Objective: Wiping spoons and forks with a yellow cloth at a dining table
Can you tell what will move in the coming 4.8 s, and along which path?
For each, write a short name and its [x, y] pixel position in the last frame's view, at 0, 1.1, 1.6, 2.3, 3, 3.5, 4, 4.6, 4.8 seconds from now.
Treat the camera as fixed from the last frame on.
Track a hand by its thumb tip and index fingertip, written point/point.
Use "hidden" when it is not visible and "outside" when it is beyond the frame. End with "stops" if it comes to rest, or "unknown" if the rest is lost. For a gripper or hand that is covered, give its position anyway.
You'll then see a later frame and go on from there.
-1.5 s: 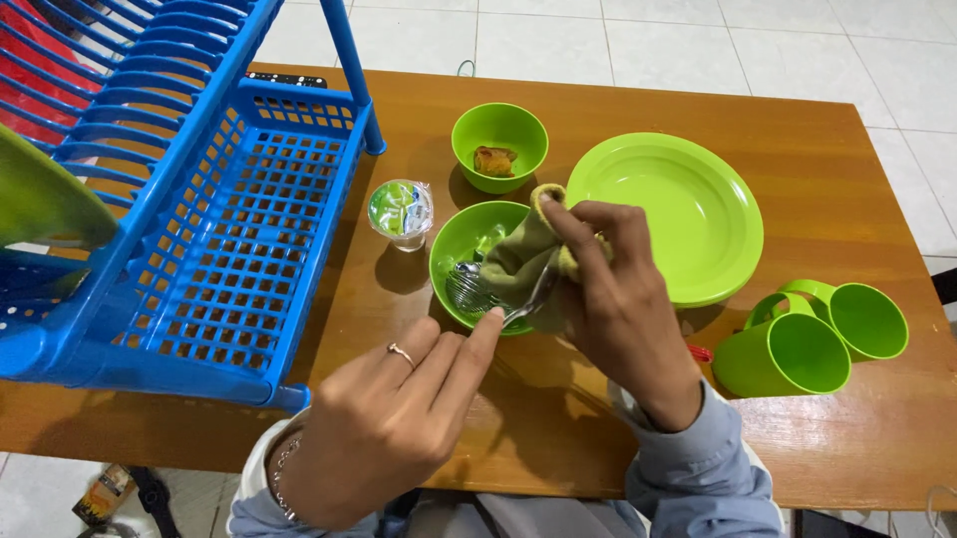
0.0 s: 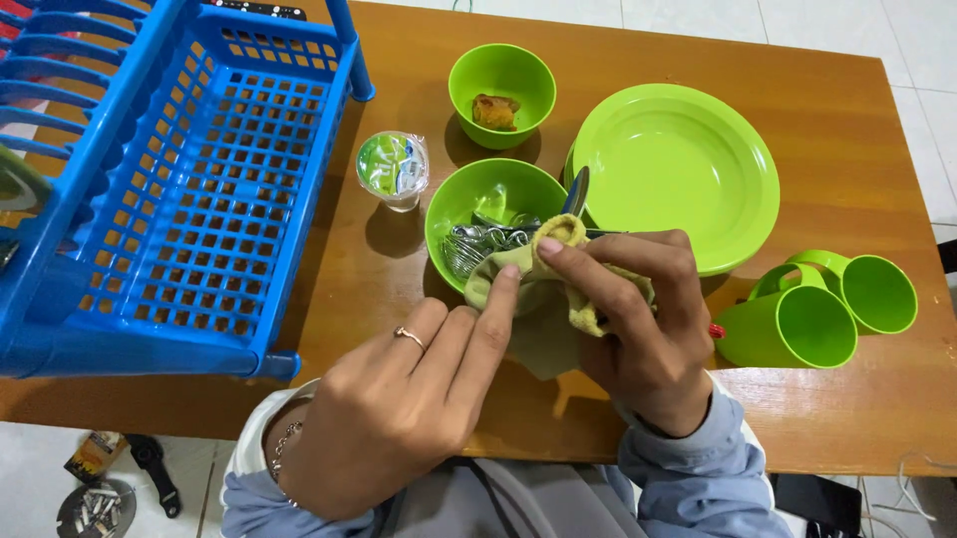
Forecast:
yellow cloth: [541, 291] [569, 318] [537, 306] [554, 288] [497, 309] [463, 324] [526, 300] [520, 325] [512, 319]
metal spoon: [571, 206] [636, 224] [600, 216] [681, 175] [496, 184] [405, 189] [463, 229] [550, 192] [542, 198]
left hand: [485, 312]/[511, 263] [527, 316]/[523, 269] [476, 278]/[497, 258] [490, 295]/[466, 323] [502, 261]/[483, 244] [423, 225]/[412, 241] [470, 295]/[451, 289] [503, 261]/[493, 251] [495, 264]/[482, 263]
right hand: [590, 280]/[555, 247] [629, 294]/[588, 218] [557, 272]/[538, 236] [602, 246]/[576, 233] [490, 281]/[492, 267] [461, 327]/[463, 301] [564, 253]/[549, 238] [551, 260]/[554, 242] [531, 270]/[524, 237]

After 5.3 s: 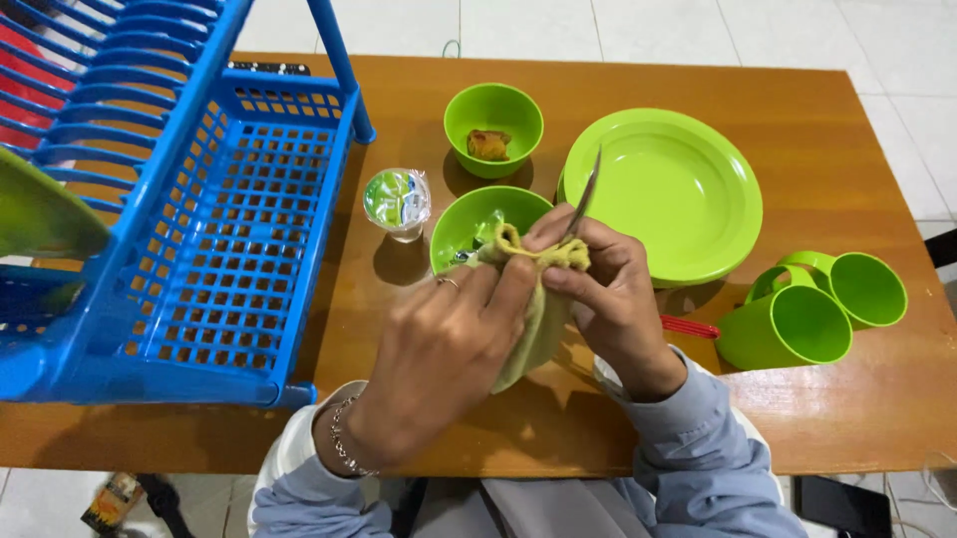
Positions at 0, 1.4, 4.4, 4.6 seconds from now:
yellow cloth: [538, 306] [513, 361] [574, 310] [604, 294]
metal spoon: [580, 209] [560, 254] hidden hidden
right hand: [546, 272]/[538, 249] [489, 322]/[488, 315] [588, 295]/[588, 282] [622, 276]/[637, 267]

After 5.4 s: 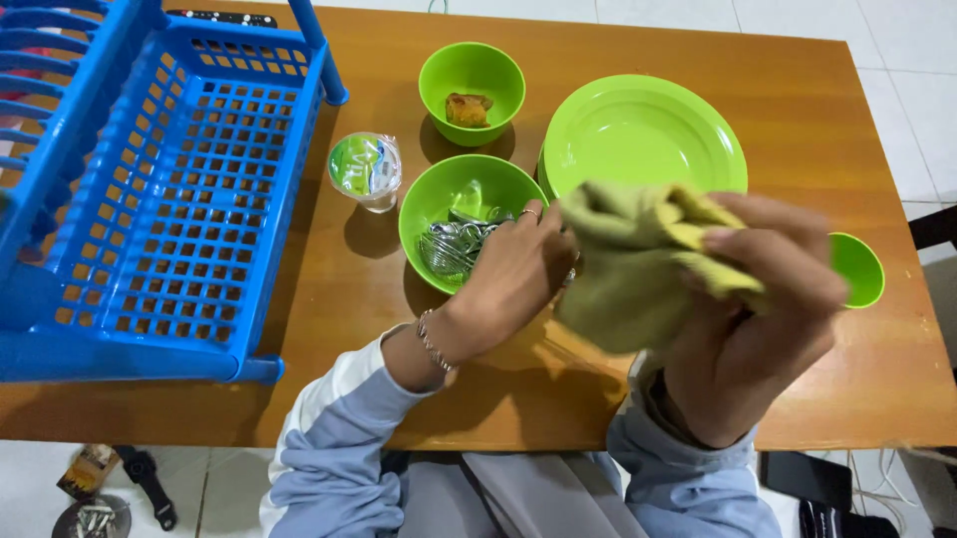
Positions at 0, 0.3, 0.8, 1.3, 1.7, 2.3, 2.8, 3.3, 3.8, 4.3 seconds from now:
yellow cloth: [640, 262] [579, 322] [564, 344] [562, 337] [560, 330] [584, 288] [539, 310] [563, 318] [581, 310] [557, 318]
metal spoon: hidden hidden hidden [528, 186] [525, 195] [515, 221] [487, 299] [452, 296] [434, 268] [372, 310]
left hand: [557, 250]/[577, 220] [569, 249]/[565, 220] [500, 194]/[537, 167] [524, 200]/[509, 178] [513, 198]/[511, 200] [485, 217]/[492, 194] [425, 303]/[462, 319] [342, 267]/[337, 278] [339, 221]/[335, 222] [481, 321]/[498, 315]
right hand: [714, 262]/[728, 248] [607, 297]/[612, 266] [561, 333]/[570, 291] [555, 322]/[559, 282] [551, 308]/[554, 271] [601, 242]/[629, 218] [508, 327]/[521, 275] [548, 321]/[545, 301] [617, 309]/[587, 283] [568, 345]/[549, 313]

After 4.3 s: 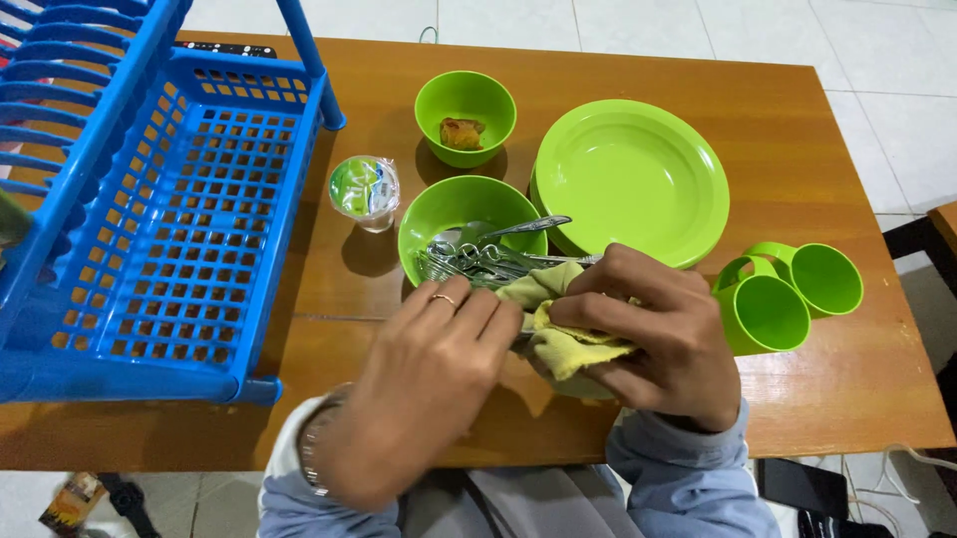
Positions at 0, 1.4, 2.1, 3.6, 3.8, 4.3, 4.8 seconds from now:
yellow cloth: [561, 321] [593, 226] [633, 217] [562, 220] [572, 241] [561, 246] [586, 246]
metal spoon: [381, 318] hidden [513, 278] [527, 179] [536, 193] [530, 179] [525, 188]
left hand: [485, 328]/[502, 321] [539, 296]/[552, 259] [499, 284]/[499, 267] [504, 248]/[547, 195] [507, 262]/[557, 206] [454, 248]/[517, 200] [442, 246]/[501, 190]
right hand: [572, 345]/[552, 317] [588, 250]/[613, 247] [677, 199]/[690, 194] [573, 221]/[561, 180] [592, 218]/[583, 183] [596, 227]/[563, 189] [611, 228]/[608, 174]

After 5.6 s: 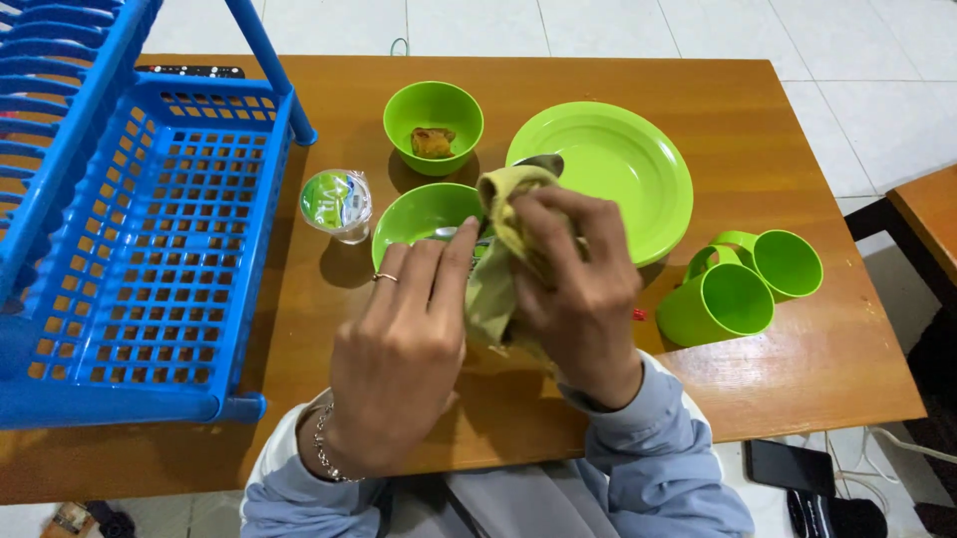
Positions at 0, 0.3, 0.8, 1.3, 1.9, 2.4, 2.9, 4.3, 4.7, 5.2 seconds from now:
yellow cloth: [501, 254] [494, 242] [498, 246] [489, 242] [533, 236] [473, 273] [641, 346] [531, 313] [493, 321] [508, 310]
metal spoon: [532, 169] [514, 171] [515, 184] [498, 185] [465, 227] [514, 270] [569, 317] [537, 211] [519, 187] [549, 185]
left hand: [450, 266]/[472, 223] [439, 269]/[459, 228] [455, 269]/[462, 232] [442, 253]/[448, 232] [407, 266]/[440, 212] [459, 318]/[457, 333] [516, 347]/[549, 306] [471, 267]/[457, 273] [455, 253]/[439, 265] [474, 280]/[459, 287]
right hand: [518, 234]/[521, 196] [511, 247]/[504, 208] [504, 257]/[507, 221] [499, 253]/[495, 220] [550, 241]/[566, 196] [483, 309]/[498, 263] [760, 311]/[701, 308] [548, 255]/[493, 204] [521, 262]/[481, 215] [519, 254]/[499, 213]

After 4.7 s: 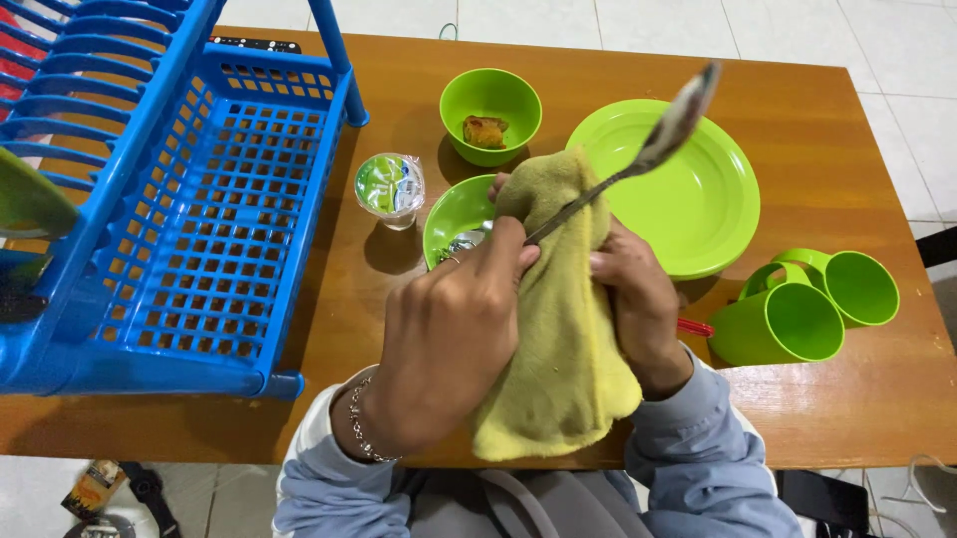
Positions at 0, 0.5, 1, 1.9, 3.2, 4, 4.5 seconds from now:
yellow cloth: [556, 321] [575, 312] [600, 311] [525, 351] [605, 303] [649, 295] [599, 295]
metal spoon: [606, 184] [635, 183] [719, 190] [506, 179] hidden hidden [573, 258]
left hand: [527, 248]/[510, 260] [542, 278]/[525, 284] [535, 289]/[525, 296] [536, 205]/[512, 219] [551, 310]/[560, 288] [488, 340]/[519, 292] [523, 282]/[536, 286]
right hand: [595, 263]/[550, 210] [596, 255]/[569, 209] [689, 219]/[644, 211] [507, 274]/[528, 237] [603, 261]/[621, 227] [678, 196]/[724, 208] [639, 237]/[673, 204]

